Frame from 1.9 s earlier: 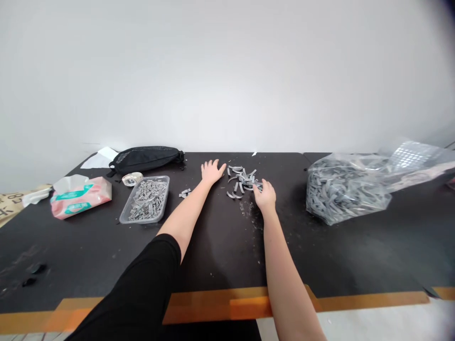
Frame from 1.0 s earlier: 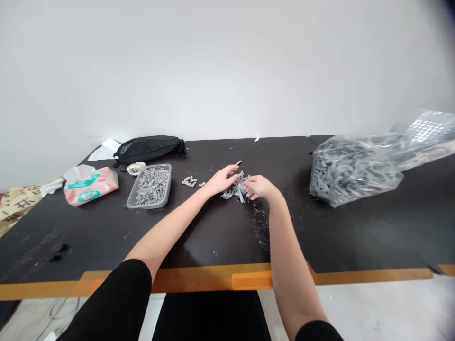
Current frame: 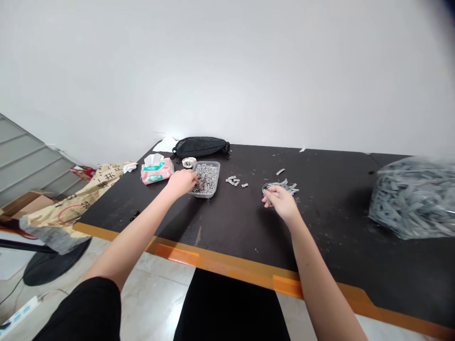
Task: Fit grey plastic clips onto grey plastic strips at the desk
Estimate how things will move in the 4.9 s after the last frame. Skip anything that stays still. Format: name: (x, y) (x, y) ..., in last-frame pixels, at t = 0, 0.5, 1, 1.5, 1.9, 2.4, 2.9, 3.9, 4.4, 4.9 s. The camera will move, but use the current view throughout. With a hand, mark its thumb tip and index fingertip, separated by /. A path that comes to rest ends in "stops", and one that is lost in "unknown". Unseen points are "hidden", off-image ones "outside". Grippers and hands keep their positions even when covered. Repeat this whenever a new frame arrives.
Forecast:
grey plastic strip: (267, 189) (268, 191) (288, 186) (281, 186) (274, 185) stops
left hand: (199, 183)/(197, 178) (204, 181)/(200, 178) (274, 192)/(268, 189) (218, 168)/(215, 163) (216, 166)/(213, 162) (267, 186)/(263, 182) (206, 182)/(202, 179) (250, 184)/(245, 182) (226, 182)/(222, 179) (209, 180)/(205, 178)
right hand: (262, 190)/(261, 191) (263, 190)/(263, 191) (283, 183)/(282, 184) (275, 184)/(275, 186) (270, 186)/(271, 186) (274, 184)/(273, 186) (274, 183)/(274, 185) (272, 185)/(273, 187) stops

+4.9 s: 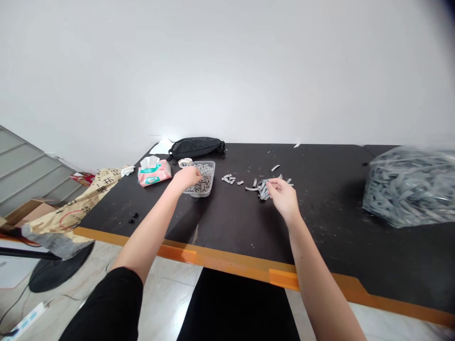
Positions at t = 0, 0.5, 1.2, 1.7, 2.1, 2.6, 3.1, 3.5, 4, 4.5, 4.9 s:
grey plastic strip: (269, 181) (269, 183) (264, 183) (263, 184) (260, 186) (243, 179) (258, 152) (261, 158) (260, 160) (262, 170) (262, 165)
small grey plastic clip: hidden hidden hidden hidden hidden (229, 177) (254, 153) (258, 161) (258, 161) (261, 172) (258, 167)
left hand: (205, 180)/(201, 178) (218, 170)/(214, 166) (207, 180)/(204, 178) (216, 175)/(213, 172) (210, 186)/(207, 185) (231, 167)/(226, 176) (255, 160)/(261, 153) (260, 164)/(262, 157) (250, 167)/(257, 159) (259, 175)/(261, 174) (253, 172)/(254, 170)
right hand: (265, 182)/(265, 184) (264, 183)/(266, 185) (260, 184)/(260, 185) (260, 184)/(260, 184) (257, 186)/(258, 187) (241, 178)/(244, 181) (258, 156)/(260, 154) (261, 157)/(263, 153) (260, 164)/(259, 164) (257, 175)/(269, 167) (262, 167)/(261, 161)

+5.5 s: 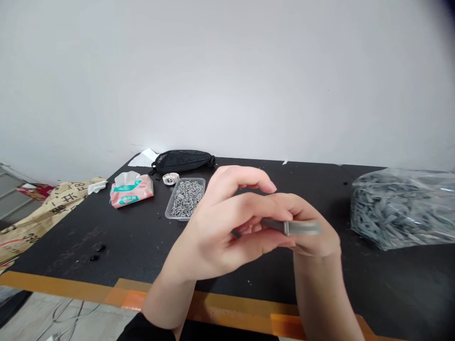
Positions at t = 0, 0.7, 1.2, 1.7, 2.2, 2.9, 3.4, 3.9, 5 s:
grey plastic strip: (297, 228) (286, 207) (283, 224) (294, 220) (281, 221) (278, 222) (279, 216) (280, 227) (280, 213)
small grey plastic clip: (287, 228) (267, 205) (272, 221) (276, 217) (278, 221) (277, 222) (277, 216) (278, 227) (260, 205)
left hand: (293, 232)/(289, 223) (267, 208)/(274, 207) (274, 226)/(274, 224) (274, 219)/(279, 219) (272, 223)/(277, 220) (271, 220)/(278, 226) (274, 221)/(284, 221) (279, 229)/(280, 230) (267, 212)/(276, 209)
right hand: (271, 238)/(252, 234) (267, 214)/(267, 196) (290, 234)/(282, 226) (298, 217)/(285, 228) (278, 221)/(284, 224) (274, 228)/(277, 225) (281, 220)/(288, 207) (286, 230)/(288, 223) (284, 211)/(282, 209)

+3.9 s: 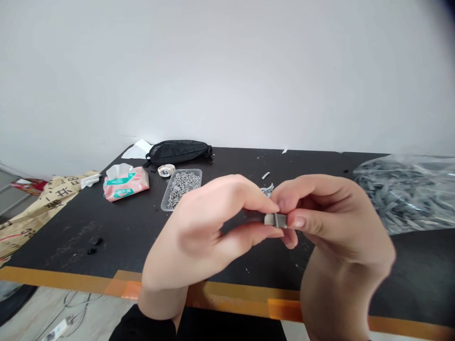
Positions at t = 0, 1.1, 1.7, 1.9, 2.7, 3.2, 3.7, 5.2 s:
grey plastic strip: (279, 221) (279, 205) (274, 206) (270, 200) (252, 163) (246, 165) (241, 167) (250, 178)
small grey plastic clip: (276, 220) (256, 196) (269, 213) (267, 202) (250, 163) (245, 165) (240, 161) (253, 174)
left hand: (277, 222)/(279, 224) (264, 203)/(274, 200) (272, 216)/(280, 218) (268, 203)/(277, 204) (245, 164)/(248, 163) (242, 165)/(246, 171) (233, 159)/(238, 160) (251, 183)/(261, 170)
right hand: (285, 224)/(288, 217) (283, 202)/(281, 201) (276, 202)/(277, 199) (274, 198)/(274, 193) (251, 158)/(253, 163) (244, 158)/(245, 163) (240, 168)/(245, 166) (255, 171)/(262, 169)

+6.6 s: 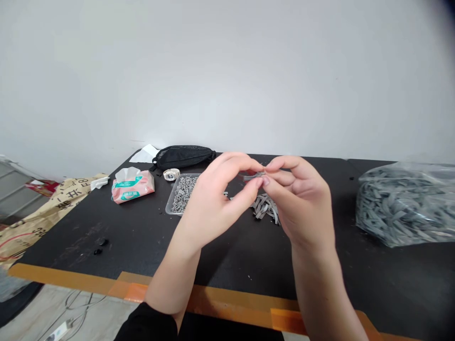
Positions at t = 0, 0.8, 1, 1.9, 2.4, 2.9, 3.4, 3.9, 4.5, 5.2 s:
grey plastic strip: (255, 177) (253, 177) (250, 174) (232, 178) (228, 180) (235, 176) (244, 184) (250, 182) (254, 179) (269, 187)
small grey plastic clip: (262, 174) (260, 176) (256, 173) (239, 176) (238, 179) (238, 175) (241, 185) (241, 181) (247, 179) (262, 191)
left hand: (259, 179)/(267, 174) (254, 180)/(262, 174) (247, 177)/(254, 178) (233, 180)/(234, 181) (235, 183)/(235, 183) (235, 181)/(236, 182) (239, 193)/(241, 186) (244, 177)/(233, 196) (252, 175)/(246, 194) (266, 195)/(268, 207)
right hand: (258, 176)/(269, 172) (261, 174)/(264, 168) (253, 179)/(257, 167) (239, 172)/(249, 181) (238, 175)/(249, 186) (242, 170)/(252, 181) (263, 173)/(258, 186) (256, 181)/(251, 185) (253, 180)/(253, 179) (267, 183)/(269, 186)

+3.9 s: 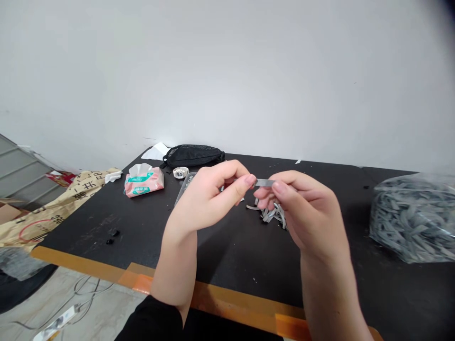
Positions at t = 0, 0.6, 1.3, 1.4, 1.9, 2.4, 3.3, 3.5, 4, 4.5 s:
grey plastic strip: (264, 183) (268, 180) (284, 189) (272, 192) (272, 186) (315, 179) (291, 176) (286, 172) (287, 169) (280, 167)
small grey plastic clip: (255, 182) (261, 180) (276, 192) (268, 193) (269, 187) (265, 188) (276, 173) (284, 179) (283, 174) (272, 171)
left hand: (258, 178)/(246, 196) (267, 177)/(259, 195) (280, 197)/(282, 209) (276, 196)/(274, 192) (274, 194)/(278, 188) (271, 192)/(277, 182) (278, 176)/(282, 175) (276, 181)/(293, 178) (282, 176)/(281, 174) (272, 176)/(283, 167)
right hand: (270, 183)/(264, 186) (267, 182)/(267, 181) (282, 185)/(284, 189) (281, 179)/(283, 189) (283, 177)/(289, 193) (315, 167)/(323, 178) (289, 181)/(295, 164) (288, 181)/(288, 172) (277, 181)/(288, 175) (274, 178)/(269, 173)

